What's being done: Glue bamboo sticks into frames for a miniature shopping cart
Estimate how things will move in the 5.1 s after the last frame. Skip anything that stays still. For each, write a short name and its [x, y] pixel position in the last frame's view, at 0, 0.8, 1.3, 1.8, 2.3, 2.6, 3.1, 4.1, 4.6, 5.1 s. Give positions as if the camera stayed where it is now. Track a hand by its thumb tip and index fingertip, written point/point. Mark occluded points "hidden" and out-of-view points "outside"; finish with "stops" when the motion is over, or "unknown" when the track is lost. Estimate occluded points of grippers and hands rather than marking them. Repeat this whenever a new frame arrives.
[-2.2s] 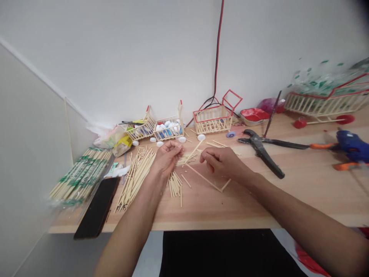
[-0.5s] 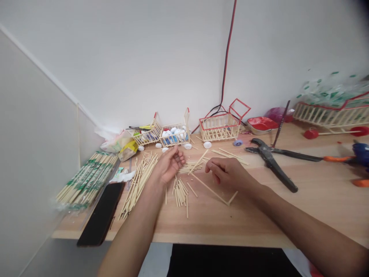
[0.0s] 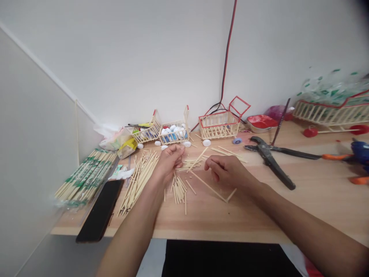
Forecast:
rectangular bamboo stick frame: [213, 173] [214, 173] [213, 175] [214, 174] [208, 168] [204, 158] [204, 157] stops
left hand: [187, 147]/[181, 155] [200, 157]/[198, 162] [200, 159]/[197, 162] [202, 159]/[199, 162] [193, 153]/[189, 155] [187, 148]/[184, 150] [187, 148]/[185, 149] [188, 149]/[185, 149] [185, 145]/[187, 146] [187, 149]/[188, 153]
right hand: [207, 163]/[208, 173] [208, 163]/[207, 172] [207, 165]/[206, 173] [208, 165]/[206, 174] [218, 147]/[210, 159] [219, 143]/[213, 153] [220, 143]/[216, 153] stops

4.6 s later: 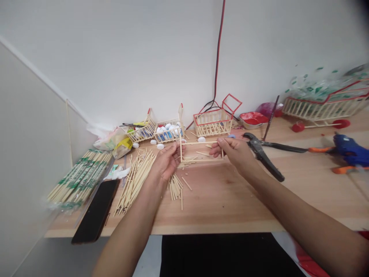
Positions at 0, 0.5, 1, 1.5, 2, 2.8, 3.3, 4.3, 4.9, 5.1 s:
rectangular bamboo stick frame: [202, 152] [201, 154] [200, 153] [205, 154] [208, 150] [205, 154] [196, 142] [196, 140] [168, 126] [158, 124]
left hand: [180, 143]/[182, 144] [182, 147]/[183, 151] [181, 143]/[182, 146] [187, 147]/[186, 154] [184, 144]/[187, 149] [187, 148]/[187, 154] [177, 142]/[177, 144] [175, 140]/[176, 142] [153, 136]/[155, 136] [146, 136]/[149, 135]
right hand: [216, 138]/[213, 148] [215, 139]/[212, 149] [216, 137]/[212, 149] [218, 136]/[216, 148] [222, 132]/[220, 145] [217, 136]/[216, 149] [243, 119]/[229, 127] [211, 152]/[212, 164] [295, 113]/[294, 127] [299, 109]/[306, 120]

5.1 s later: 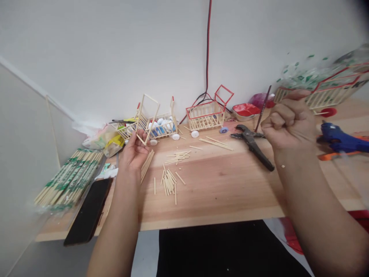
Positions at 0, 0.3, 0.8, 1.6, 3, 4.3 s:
rectangular bamboo stick frame: [148, 119] [132, 119] [156, 124] [193, 143] [195, 146] [193, 144]
left hand: [136, 132]/[138, 131] [123, 133]/[126, 130] [137, 132]/[139, 131] [173, 137]/[174, 141] stops
right hand: [288, 98]/[295, 109] [318, 92]/[342, 95] [274, 152]/[232, 147] [210, 128]/[209, 140] [211, 128]/[210, 139] [209, 131]/[208, 138]

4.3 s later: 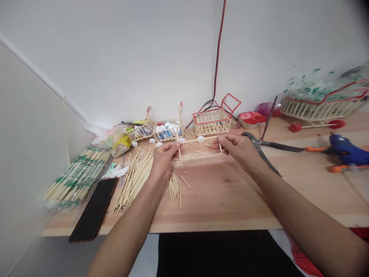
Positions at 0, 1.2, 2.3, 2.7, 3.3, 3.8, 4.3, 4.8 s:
rectangular bamboo stick frame: [199, 148] [199, 145] [198, 138] [199, 136] [199, 133] [196, 130] [198, 132] [199, 132]
left hand: [181, 143]/[181, 144] [187, 148]/[184, 147] [185, 145]/[182, 146] [183, 143]/[182, 143] [183, 144]/[181, 146] [181, 143]/[178, 143] [182, 143]/[180, 146] [184, 145]/[181, 147]
right hand: [216, 136]/[214, 143] [220, 135]/[215, 140] [214, 140]/[213, 143] [217, 137]/[217, 143] [221, 134]/[221, 141] [223, 131]/[218, 135] [222, 134]/[222, 138] [223, 135]/[223, 138]

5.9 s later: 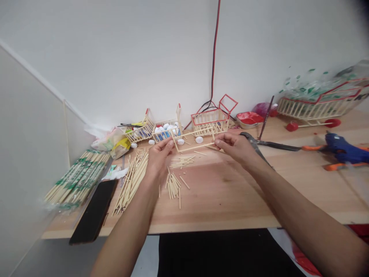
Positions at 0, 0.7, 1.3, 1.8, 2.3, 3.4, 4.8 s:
rectangular bamboo stick frame: [194, 139] [194, 148] [195, 150] [179, 143] [174, 142] [181, 146] [208, 134]
bunch of short bamboo sticks: [183, 162] [183, 162] [183, 162] [183, 162] [183, 162] [183, 162] [198, 171]
left hand: [175, 141]/[174, 138] [178, 143]/[178, 146] [181, 144]/[180, 148] [166, 140]/[164, 144] [163, 140]/[161, 141] [169, 143]/[165, 146] [202, 171]/[202, 172]
right hand: [214, 141]/[216, 145] [214, 140]/[211, 141] [214, 140]/[211, 142] [213, 140]/[209, 136] [213, 141]/[208, 137] [215, 141]/[210, 138] [223, 131]/[222, 137]

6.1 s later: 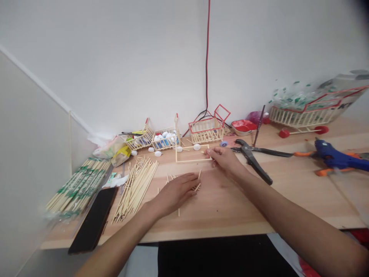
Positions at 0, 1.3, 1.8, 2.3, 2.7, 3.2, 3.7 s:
rectangular bamboo stick frame: [193, 154] [186, 162] stops
left hand: [196, 192]/[203, 183] [182, 177]/[178, 162] [176, 169]/[174, 158] [176, 172]/[177, 163] [178, 176]/[177, 163] [173, 168]/[176, 163] [173, 169]/[173, 157]
right hand: [206, 149]/[207, 156] [196, 168]/[196, 155] [202, 161]/[199, 151] [200, 166]/[196, 156] [198, 167]/[196, 157] [199, 163]/[196, 156] [200, 163]/[196, 155]

